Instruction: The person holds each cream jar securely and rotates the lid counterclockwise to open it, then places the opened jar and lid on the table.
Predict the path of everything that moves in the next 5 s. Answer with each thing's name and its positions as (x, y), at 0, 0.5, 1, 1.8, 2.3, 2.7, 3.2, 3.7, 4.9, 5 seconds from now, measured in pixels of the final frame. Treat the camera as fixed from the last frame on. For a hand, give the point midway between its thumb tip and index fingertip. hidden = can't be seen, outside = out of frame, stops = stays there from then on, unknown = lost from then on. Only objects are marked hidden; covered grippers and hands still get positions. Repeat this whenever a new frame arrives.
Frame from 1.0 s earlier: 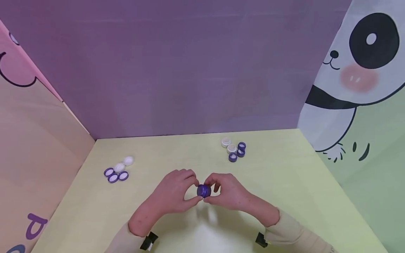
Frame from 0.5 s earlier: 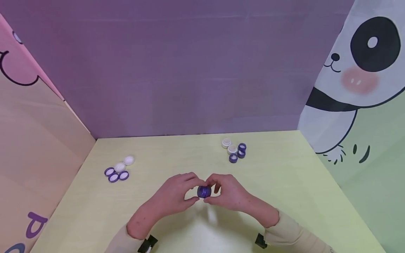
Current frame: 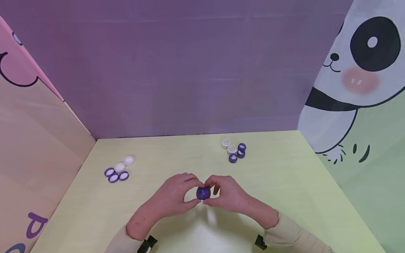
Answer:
purple jar lid with white liner: (199, 193) (201, 191) (200, 191) (186, 187) (163, 182) (143, 175) (121, 168) (113, 163) stops
small purple cream jar: (206, 193) (206, 192) (207, 192) (214, 190) (217, 190) (217, 191) (219, 191) stops
left hand: (197, 192) (199, 191) (198, 191) (179, 191) (162, 181) (142, 175) (120, 168) (113, 163) stops
right hand: (198, 194) (199, 193) (200, 192) (209, 191) (210, 191) (211, 191) (213, 192) stops

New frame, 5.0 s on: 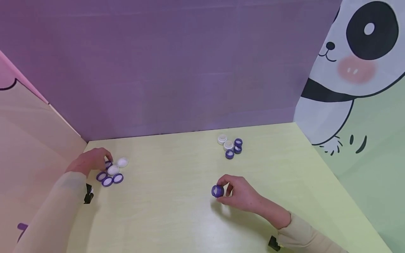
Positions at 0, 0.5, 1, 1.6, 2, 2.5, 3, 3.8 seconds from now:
small purple cream jar: (218, 191) (220, 188) (224, 168) (222, 153) (221, 146) (221, 148) stops
left hand: (106, 165) (107, 161) (113, 158) (132, 161) (145, 163) (159, 169) (163, 173) (165, 178)
right hand: (211, 192) (214, 188) (216, 169) (215, 153) (215, 147) (214, 148) stops

